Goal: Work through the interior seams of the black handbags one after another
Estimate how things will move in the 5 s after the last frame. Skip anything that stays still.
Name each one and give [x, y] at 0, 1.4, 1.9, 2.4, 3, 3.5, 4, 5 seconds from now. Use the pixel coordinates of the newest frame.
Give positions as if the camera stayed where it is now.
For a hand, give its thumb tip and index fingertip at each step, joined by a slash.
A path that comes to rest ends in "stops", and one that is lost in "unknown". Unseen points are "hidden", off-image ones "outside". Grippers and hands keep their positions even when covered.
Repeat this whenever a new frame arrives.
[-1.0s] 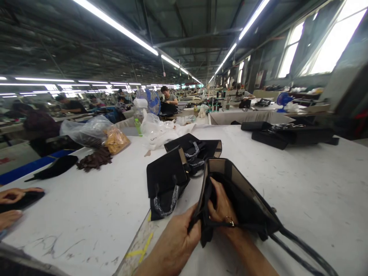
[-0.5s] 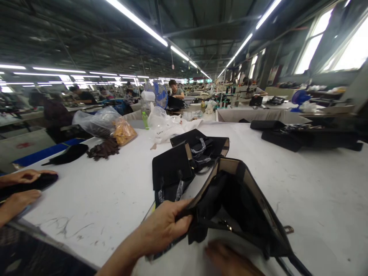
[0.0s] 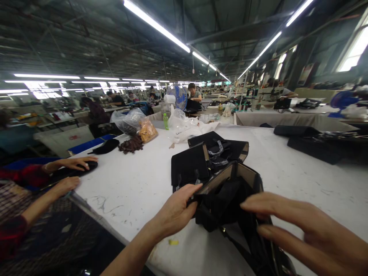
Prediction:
left hand: [197, 201]/[206, 193] [203, 191]/[206, 183] [203, 184]/[204, 183] [200, 189]/[202, 189] [201, 190]/[202, 190] [217, 185]/[220, 181] [218, 181]/[229, 172] [222, 173]/[220, 176]

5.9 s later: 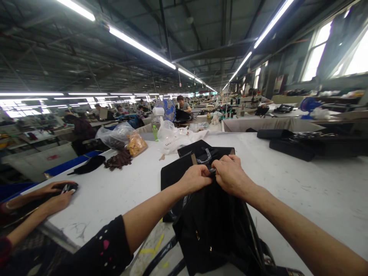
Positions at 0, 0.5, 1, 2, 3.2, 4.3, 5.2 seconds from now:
black handbag with tan inner rim: [214, 222] [210, 213] [214, 219] [217, 210] [216, 204] [218, 205] [230, 212]
left hand: [210, 182]/[210, 180] [182, 179]/[180, 182] [207, 197]/[214, 189] [213, 177]/[210, 178] [208, 172]/[208, 174] [202, 172]/[201, 175] [197, 179]/[200, 175]
right hand: [220, 174]/[214, 171] [235, 176]/[234, 173] [237, 209]/[239, 193] [234, 187]/[236, 186] [226, 177]/[229, 181] [221, 176]/[220, 178] [223, 178]/[223, 181]

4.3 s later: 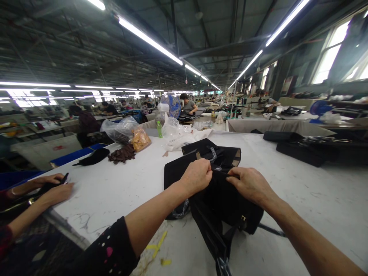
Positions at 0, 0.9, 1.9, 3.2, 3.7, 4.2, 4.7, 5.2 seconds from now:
black handbag with tan inner rim: [225, 205] [238, 214] [242, 212] [241, 212] [243, 213] [211, 211] [213, 213] [201, 203]
left hand: [210, 170]/[209, 174] [204, 177]/[207, 174] [214, 174]/[212, 175] [203, 179]/[205, 173] [206, 203]/[209, 186] [193, 189]/[202, 174] [203, 182]/[208, 172] [200, 179]/[207, 171]
right hand: [229, 176]/[229, 178] [232, 178]/[231, 181] [232, 178]/[231, 180] [223, 172]/[221, 174] [227, 172]/[226, 175] [230, 176]/[229, 179] [228, 176]/[227, 179] [228, 171]/[225, 174]

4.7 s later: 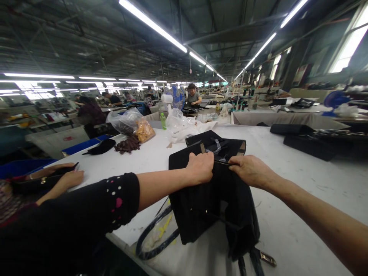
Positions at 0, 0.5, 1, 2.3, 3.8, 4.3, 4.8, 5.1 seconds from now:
black handbag with tan inner rim: [216, 201] [204, 192] [199, 193] [202, 197] [205, 193] stops
left hand: [207, 172]/[211, 163] [204, 169]/[211, 162] [207, 165]/[210, 162] [215, 165]/[211, 167] [219, 165]/[223, 163] [217, 165]/[217, 160] [216, 164]/[218, 159] [217, 166]/[221, 162]
right hand: [232, 166]/[230, 170] [232, 161]/[229, 164] [219, 165]/[216, 163] [229, 169]/[228, 164] [232, 165]/[231, 168] [227, 163]/[230, 168] stops

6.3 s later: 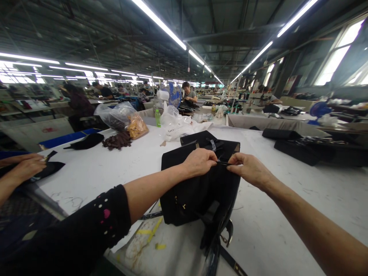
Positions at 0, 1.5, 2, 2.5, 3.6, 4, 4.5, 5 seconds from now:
black handbag with tan inner rim: [202, 195] hidden [260, 183] [230, 213] [234, 219] [232, 222] [233, 220] [233, 219]
left hand: [215, 163]/[217, 164] [201, 141]/[201, 132] [213, 190]/[208, 170] [197, 205]/[206, 184] [207, 197]/[212, 190] [209, 197]/[212, 191] [208, 198]/[212, 192] [208, 196]/[213, 198]

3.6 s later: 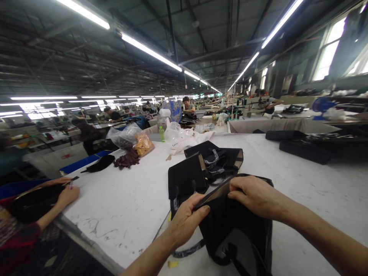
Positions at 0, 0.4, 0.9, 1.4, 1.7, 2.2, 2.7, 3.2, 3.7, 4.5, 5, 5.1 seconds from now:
black handbag with tan inner rim: [237, 226] [235, 229] [236, 228] [235, 226] [236, 226] [238, 228] [236, 229] [236, 228] [238, 234] [237, 227] [237, 222] [236, 222]
left hand: [209, 206]/[214, 200] [210, 206]/[214, 201] [209, 207]/[214, 202] [210, 206]/[215, 207] [208, 204]/[214, 208] [216, 193]/[221, 191] [216, 194]/[221, 191] [218, 196]/[223, 193] [230, 203]/[227, 194] [235, 188]/[234, 188] [231, 190]/[236, 186] [231, 191]/[236, 185]
right hand: [231, 193]/[237, 199] [227, 187]/[231, 191] [225, 186]/[230, 190] [227, 187]/[224, 183] [226, 188]/[224, 189] [237, 185]/[232, 184] [237, 182]/[238, 188] [236, 181]/[238, 188] [236, 185]/[239, 189] [244, 180]/[246, 186] [248, 176]/[250, 182] [248, 176]/[250, 182]

